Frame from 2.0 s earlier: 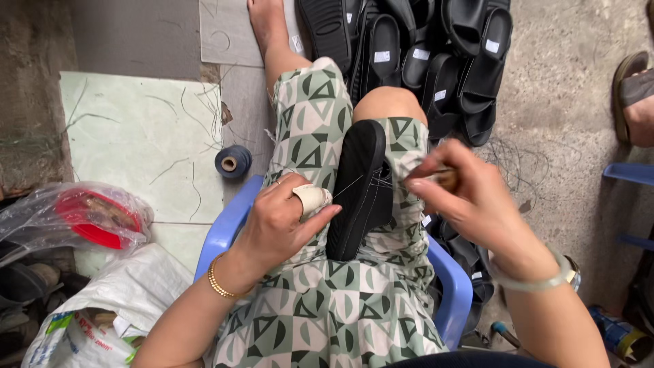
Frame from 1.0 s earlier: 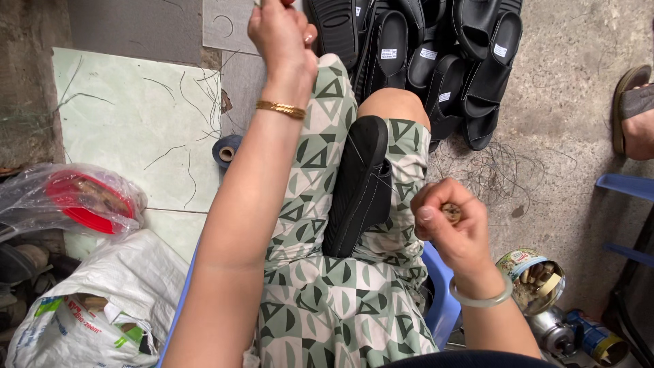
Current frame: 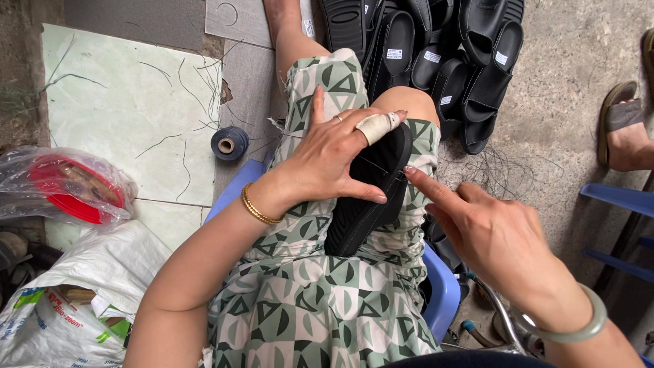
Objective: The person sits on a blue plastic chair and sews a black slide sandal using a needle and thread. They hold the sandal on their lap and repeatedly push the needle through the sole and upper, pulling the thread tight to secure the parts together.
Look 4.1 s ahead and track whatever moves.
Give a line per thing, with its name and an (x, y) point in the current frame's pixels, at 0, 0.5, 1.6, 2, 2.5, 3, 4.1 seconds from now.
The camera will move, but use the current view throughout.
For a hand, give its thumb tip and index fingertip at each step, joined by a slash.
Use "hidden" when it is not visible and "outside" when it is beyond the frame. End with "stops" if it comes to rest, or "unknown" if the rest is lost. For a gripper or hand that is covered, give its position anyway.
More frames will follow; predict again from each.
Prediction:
wooden-handled sewing awl: (427, 191) (432, 186) (463, 199) (449, 195) (434, 190) (440, 162) (429, 203)
strand of dark sewing thread: (375, 165) (295, 138) (384, 170) (379, 184) (381, 186) (378, 205) (370, 167)
left hand: (387, 203)/(399, 113) (395, 205)/(408, 121) (394, 201)/(388, 138) (374, 206)/(348, 205) (371, 204)/(366, 195) (364, 265)/(353, 269) (363, 194)/(368, 121)
right hand: (434, 213)/(414, 166) (430, 194)/(416, 147) (470, 212)/(440, 159) (470, 216)/(473, 236) (416, 183)/(417, 184) (444, 114)/(449, 128) (433, 219)/(417, 184)

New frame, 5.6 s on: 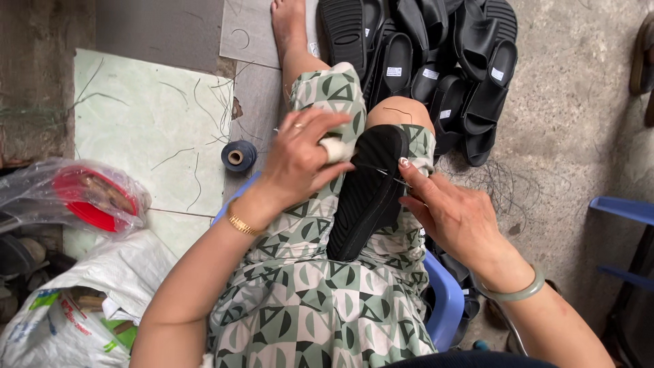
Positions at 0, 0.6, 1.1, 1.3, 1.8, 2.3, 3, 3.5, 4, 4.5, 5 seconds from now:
wooden-handled sewing awl: (409, 187) (409, 186) (446, 195) (458, 198) (433, 219) (409, 239) hidden hidden hidden hidden hidden
red thread snips: hidden hidden hidden hidden hidden hidden (440, 192) (405, 175) (460, 157) (425, 180) (428, 195)
strand of dark sewing thread: (366, 167) (373, 175) (376, 179) (365, 186) (371, 176) (374, 202) (365, 174) hidden hidden hidden hidden
left hand: (355, 168)/(339, 154) (368, 185)/(371, 154) (375, 186)/(344, 196) (350, 203)/(330, 206) (329, 188)/(319, 193) (363, 275)/(354, 279) (158, 190)/(151, 180) (364, 112)/(356, 79) (391, 113)/(378, 102) (446, 163)/(436, 166) (427, 173)/(418, 182)
right hand: (409, 201)/(402, 164) (409, 197)/(405, 175) (456, 241)/(463, 251) (429, 196)/(439, 183) (446, 163)/(429, 164) (383, 239)/(388, 250) (447, 209)/(448, 225) (409, 181)/(412, 178) (459, 157)/(458, 151) (423, 190)/(439, 174) (400, 186)/(414, 186)

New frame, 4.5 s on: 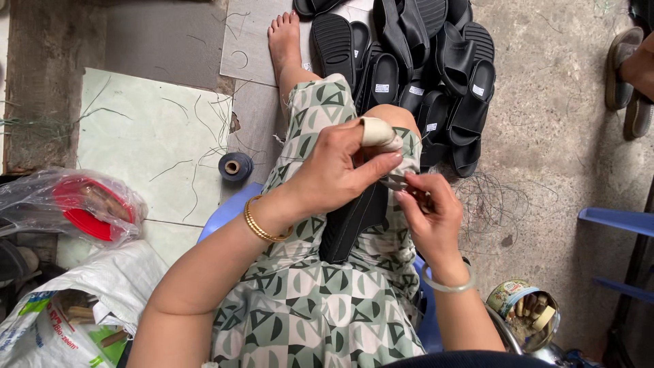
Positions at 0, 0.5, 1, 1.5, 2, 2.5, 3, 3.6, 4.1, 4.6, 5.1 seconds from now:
black slide sandal: (354, 213) (354, 213) (352, 204) (382, 215) (380, 211) (371, 208) (369, 218) (335, 160) (348, 151) (348, 161) (353, 158)
wooden-handled sewing awl: hidden hidden hidden (473, 228) (470, 233) (468, 237) (420, 241) (395, 266) (360, 229) (472, 242) hidden
red thread snips: (399, 184) (400, 197) (378, 158) (464, 200) (446, 219) (461, 190) hidden hidden hidden hidden hidden
left hand: (401, 155)/(395, 160) (385, 165)/(379, 175) (337, 192)/(332, 179) (422, 197)/(422, 202) (435, 197)/(433, 202) (258, 108)/(261, 114) (457, 183)/(429, 140) (333, 261)/(326, 245) (324, 231)/(303, 233) (336, 241)/(324, 199) (333, 243)/(328, 193)
right hand: (397, 193)/(410, 177) (373, 189)/(386, 189) (359, 166)/(373, 132) (455, 212)/(464, 181) (457, 229)/(462, 223) (458, 202)/(459, 193) (405, 212)/(409, 202) (386, 220)/(368, 195) (336, 223)/(340, 189) (403, 239)/(398, 210) (379, 256)/(355, 224)

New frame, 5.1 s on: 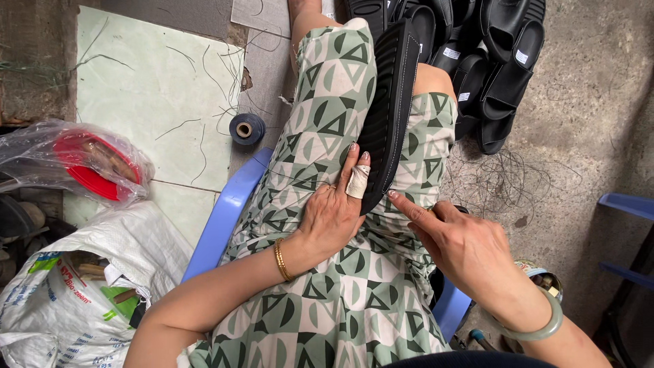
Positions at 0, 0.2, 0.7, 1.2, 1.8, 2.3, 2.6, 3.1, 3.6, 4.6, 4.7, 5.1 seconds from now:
black slide sandal: (388, 118) (389, 120) (394, 111) (390, 114) (400, 122) stops
wooden-handled sewing awl: hidden hidden hidden (385, 198) (408, 210) (399, 204) (524, 253) (497, 108) outside hidden hidden hidden
strand of dark sewing thread: hidden hidden hidden hidden hidden (373, 186) (356, 184) (279, 175) (320, 182) hidden hidden hidden
left hand: (361, 211)/(365, 156) (356, 203)/(365, 157) (352, 197)/(365, 155) (360, 211)/(357, 151) (369, 231)/(369, 216) (358, 201)/(354, 199) (307, 182)/(310, 156) (71, 149)/(58, 142) (203, 172)/(198, 167) (386, 217)/(370, 134) (384, 209)/(378, 138) (385, 228)/(370, 146)
right hand: (418, 230)/(395, 194) (421, 229)/(397, 191) (402, 214)/(388, 196) (387, 221)/(389, 194) (402, 226)/(396, 234) (398, 218)/(397, 183) (492, 263)/(486, 211) (443, 202)/(447, 215) outside outside outside (566, 147)/(565, 118)

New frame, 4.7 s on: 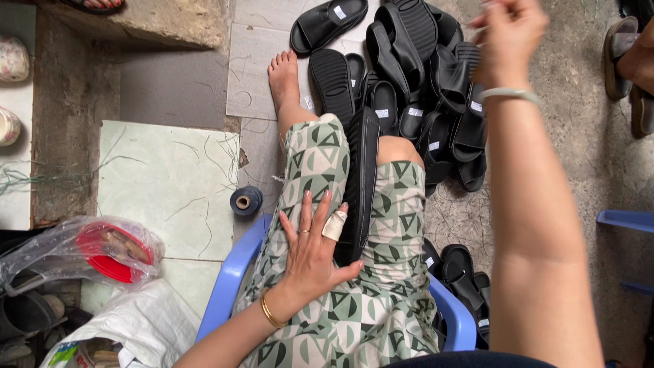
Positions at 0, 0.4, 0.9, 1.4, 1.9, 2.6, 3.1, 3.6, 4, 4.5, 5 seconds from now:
wooden-handled sewing awl: hidden hidden (397, 259) hidden hidden hidden (376, 265) (372, 262) (475, 297) (398, 278) hidden
strand of dark sewing thread: hidden hidden hidden hidden hidden hidden hidden (350, 253) (349, 253) (337, 259) (332, 250)
left hand: (362, 263)/(343, 204) (369, 280)/(340, 210) (365, 259)/(343, 209) (365, 261)/(344, 208) (358, 260)/(342, 210) (353, 258)/(340, 207) (348, 320)/(345, 316) (347, 263)/(342, 263) (356, 277)/(330, 257) (307, 267)/(285, 276) (267, 233)/(279, 232)
right hand: (488, 5)/(486, 7) (512, 185)/(503, 162) (395, 272)/(371, 243) (396, 269)/(370, 241) (397, 262)/(365, 228) (375, 252)/(354, 221) (383, 274)/(373, 254) (377, 273)/(367, 250) (456, 308)/(438, 261) (386, 270)/(380, 267) unknown

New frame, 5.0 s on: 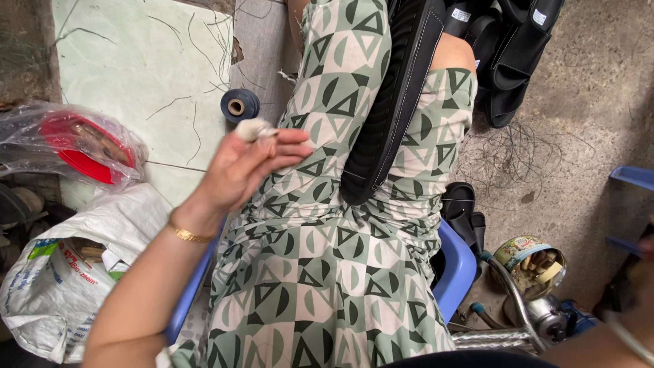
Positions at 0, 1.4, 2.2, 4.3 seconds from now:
black slide sandal: (393, 102) (402, 100) (401, 88) (389, 102)
left hand: (275, 142)/(289, 143) (380, 199)/(366, 133) (357, 183)/(363, 134) (212, 61)/(226, 72)

